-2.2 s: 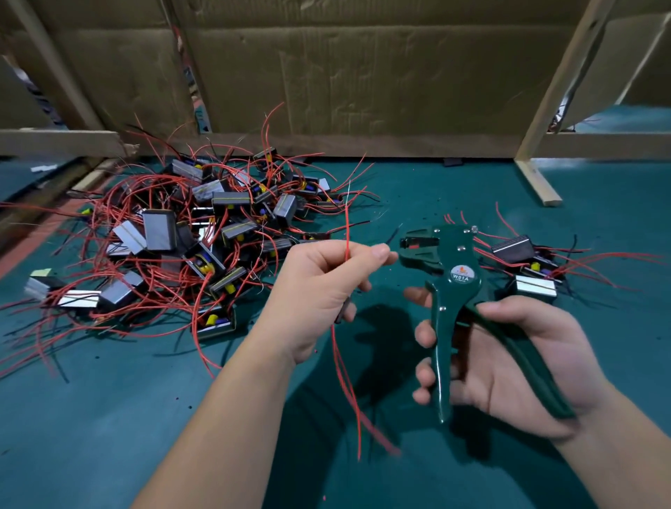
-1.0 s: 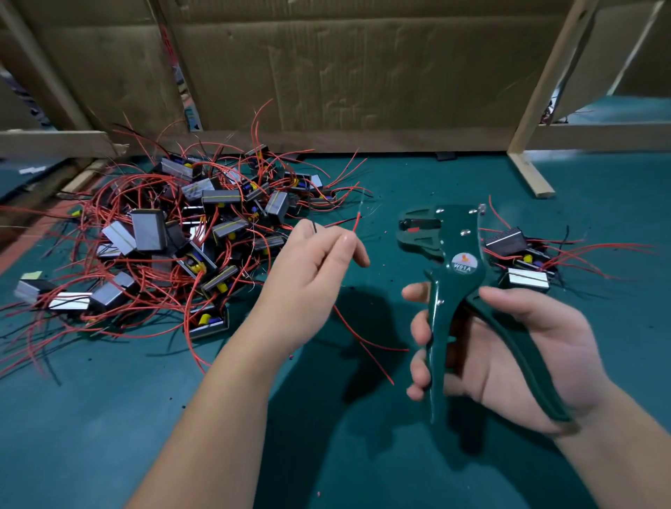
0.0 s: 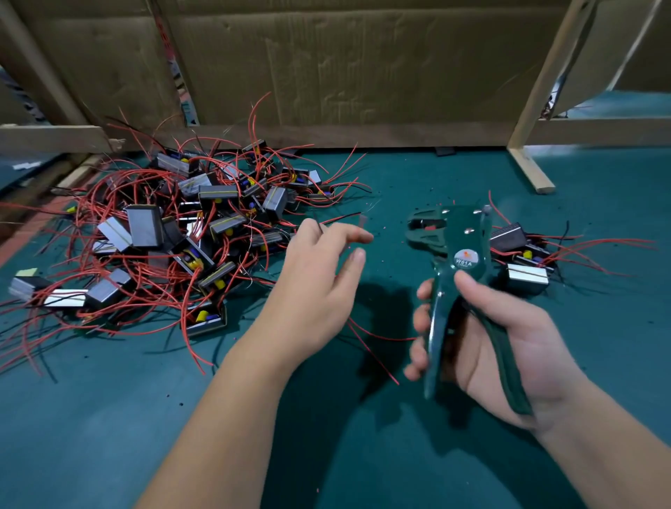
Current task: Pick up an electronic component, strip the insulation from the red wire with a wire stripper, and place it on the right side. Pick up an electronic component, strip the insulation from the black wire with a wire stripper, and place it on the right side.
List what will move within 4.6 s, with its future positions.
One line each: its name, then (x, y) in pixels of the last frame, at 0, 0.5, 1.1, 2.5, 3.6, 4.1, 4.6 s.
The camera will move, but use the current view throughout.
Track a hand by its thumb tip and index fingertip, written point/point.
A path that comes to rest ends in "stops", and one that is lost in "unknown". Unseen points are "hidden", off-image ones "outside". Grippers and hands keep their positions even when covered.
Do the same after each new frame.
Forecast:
green wire stripper: (463, 273) (466, 266) (501, 255) (516, 250) (464, 279) hidden hidden
small black wired component: hidden (383, 245) (470, 232) stops
small black wired component: hidden hidden (236, 236) (366, 330) (337, 280) hidden hidden
left hand: (360, 245)/(374, 237) (325, 207)/(337, 189) (239, 250)/(214, 224) (403, 260)/(426, 336) (358, 220)/(365, 239) unknown
right hand: (465, 282)/(414, 295) (437, 322)/(404, 278) (459, 292)/(471, 286) (509, 271)/(427, 240) (460, 319)/(390, 299) unknown

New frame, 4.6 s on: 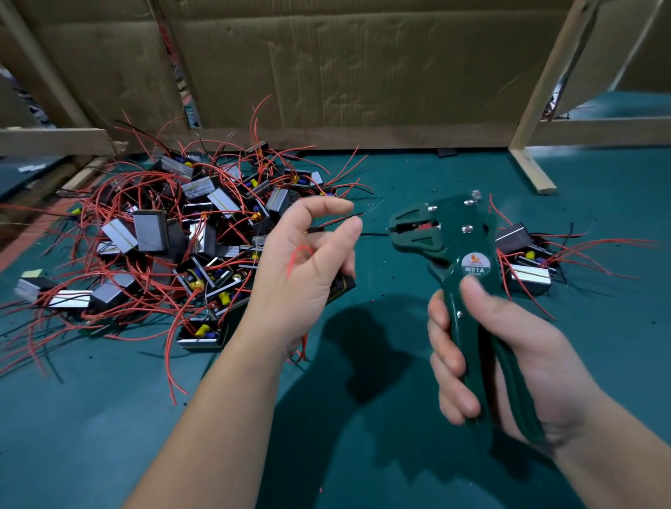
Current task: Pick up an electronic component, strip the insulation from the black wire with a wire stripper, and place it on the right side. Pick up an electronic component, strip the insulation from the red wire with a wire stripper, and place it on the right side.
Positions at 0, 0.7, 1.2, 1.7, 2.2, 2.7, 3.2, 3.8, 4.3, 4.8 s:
green wire stripper: hidden (450, 288) (461, 285) (474, 283) (421, 301) (513, 254) (514, 260) (485, 268) (494, 267) (481, 273)
small black wired component: hidden hidden hidden hidden hidden hidden (311, 231) (319, 246) (339, 246) (389, 327)

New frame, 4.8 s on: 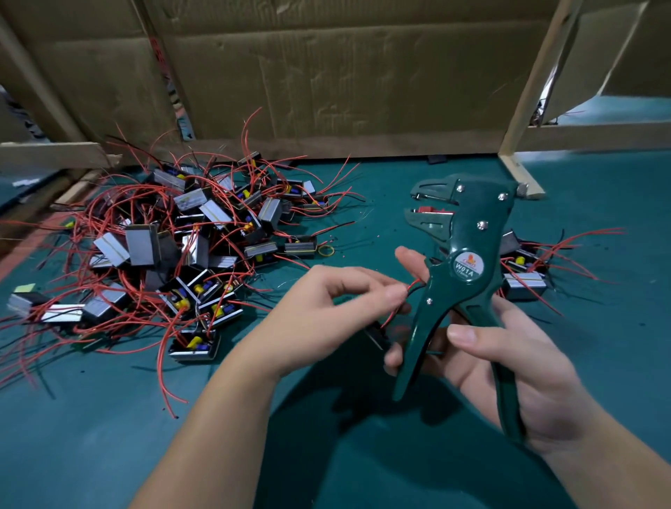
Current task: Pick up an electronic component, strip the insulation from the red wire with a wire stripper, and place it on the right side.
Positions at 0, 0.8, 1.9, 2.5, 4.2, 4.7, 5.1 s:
green wire stripper: (465, 281) (482, 264) (441, 305) (460, 283) (429, 306) (447, 293) (466, 274)
small black wired component: (377, 336) (306, 304) hidden (329, 306) hidden hidden (313, 284)
left hand: (412, 296)/(404, 320) (332, 225)/(356, 240) (388, 286)/(386, 298) (369, 251)/(374, 260) (351, 248)/(355, 249) (347, 256)/(361, 238) (315, 221)/(328, 199)
right hand: (437, 330)/(400, 257) (475, 313)/(413, 257) (413, 348)/(394, 277) (429, 337)/(403, 270) (421, 335)/(369, 327) (443, 301)/(406, 330) (481, 286)/(414, 277)

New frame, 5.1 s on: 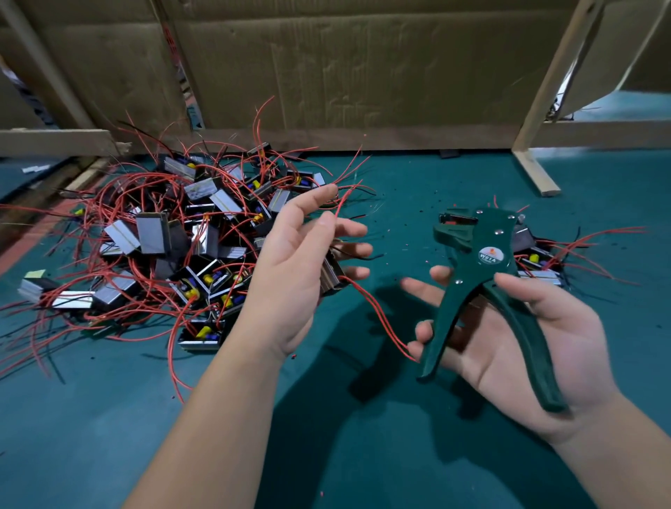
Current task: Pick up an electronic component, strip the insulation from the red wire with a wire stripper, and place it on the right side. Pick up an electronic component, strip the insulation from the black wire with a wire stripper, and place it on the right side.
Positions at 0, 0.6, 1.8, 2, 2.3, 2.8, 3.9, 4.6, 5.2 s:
green wire stripper: (485, 269) (476, 271) (453, 295) (462, 294) (464, 284) (529, 248) (493, 265) (474, 276) (533, 250)
small black wired component: (329, 275) (363, 296) hidden hidden (348, 281) (591, 248) (631, 278) stops
small black wired component: hidden hidden hidden hidden hidden hidden (247, 222) (390, 283) (433, 260)
left hand: (329, 213)/(343, 191) (376, 246)/(389, 228) (367, 245)/(374, 243) (367, 249)/(374, 248) (342, 210)/(375, 217) (289, 241)/(298, 208) (282, 214)/(233, 174) (393, 303)/(396, 256) (255, 204)/(221, 170)
right hand: (501, 281)/(430, 272) (486, 318)/(397, 266) (458, 341)/(397, 322) (454, 328)/(425, 332) (471, 323)/(404, 301) (477, 276)/(493, 271) (439, 310)/(462, 288) (477, 318)/(388, 267) (529, 293)/(440, 232)

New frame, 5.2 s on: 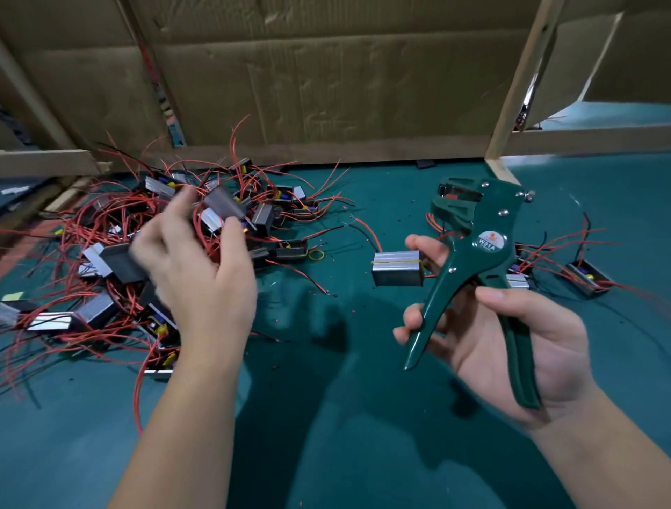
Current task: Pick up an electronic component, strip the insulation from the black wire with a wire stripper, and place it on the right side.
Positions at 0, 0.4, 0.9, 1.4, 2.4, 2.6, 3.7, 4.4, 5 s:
green wire stripper: (486, 256) (472, 261) (479, 258) (432, 285) (447, 277) (447, 277) (425, 305) (427, 292) (423, 304)
small black wired component: (397, 269) (387, 276) (304, 288) (336, 326) (321, 289) (315, 279) (305, 277) (295, 270) (301, 273)
left hand: (231, 220)/(196, 189) (338, 233)/(358, 253) (302, 238)/(324, 237) (375, 292)/(365, 305) (374, 282)/(369, 287) (366, 266)/(366, 270) (349, 264)/(353, 264) (345, 261)/(347, 255) (346, 266)/(347, 265)
right hand: (479, 298)/(406, 241) (462, 307)/(396, 250) (478, 297)/(408, 250) (433, 333)/(367, 280) (444, 332)/(381, 278) (444, 332)/(385, 279) (423, 321)/(381, 339) (437, 296)/(376, 304) (429, 301)/(384, 339)

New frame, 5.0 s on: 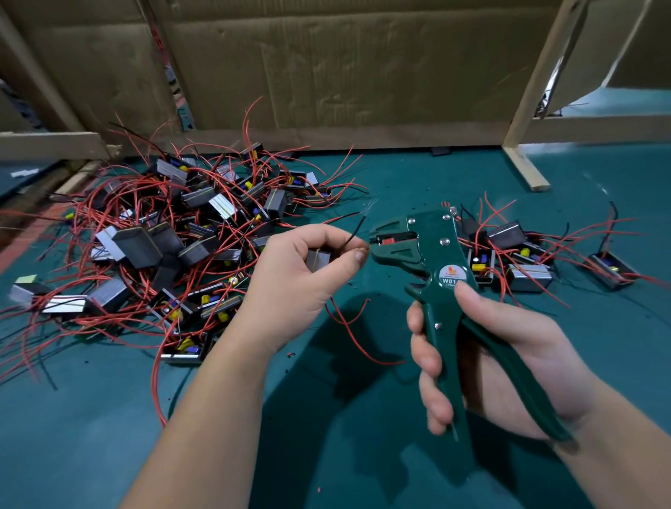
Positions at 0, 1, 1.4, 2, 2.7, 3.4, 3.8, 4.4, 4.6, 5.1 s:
green wire stripper: (452, 292) (485, 259) (499, 253) (489, 259) (494, 256) (468, 270) (471, 273) (453, 288) (456, 291) (485, 262)
small black wired component: (319, 259) (425, 221) (478, 204) (478, 204) (478, 204) (478, 204) (478, 204) (478, 204) (478, 204) hidden
small black wired component: hidden hidden hidden (378, 281) (361, 344) (366, 321) (336, 303) (333, 296) (332, 294) (330, 289)
left hand: (366, 253)/(368, 252) (327, 214)/(326, 204) (257, 244)/(253, 233) (353, 232)/(365, 216) (388, 266)/(392, 280) (399, 259)/(393, 271) (341, 219)/(343, 233) (363, 235)/(367, 240) (371, 240)/(373, 248) (332, 231)/(351, 245)
right hand: (460, 289)/(409, 328) (459, 300)/(418, 253) (464, 271)/(466, 263) (480, 311)/(415, 262) (466, 310)/(425, 241) (439, 321)/(402, 260) (473, 328)/(402, 268) (459, 335)/(400, 308) (470, 302)/(409, 333) (502, 267)/(422, 268)

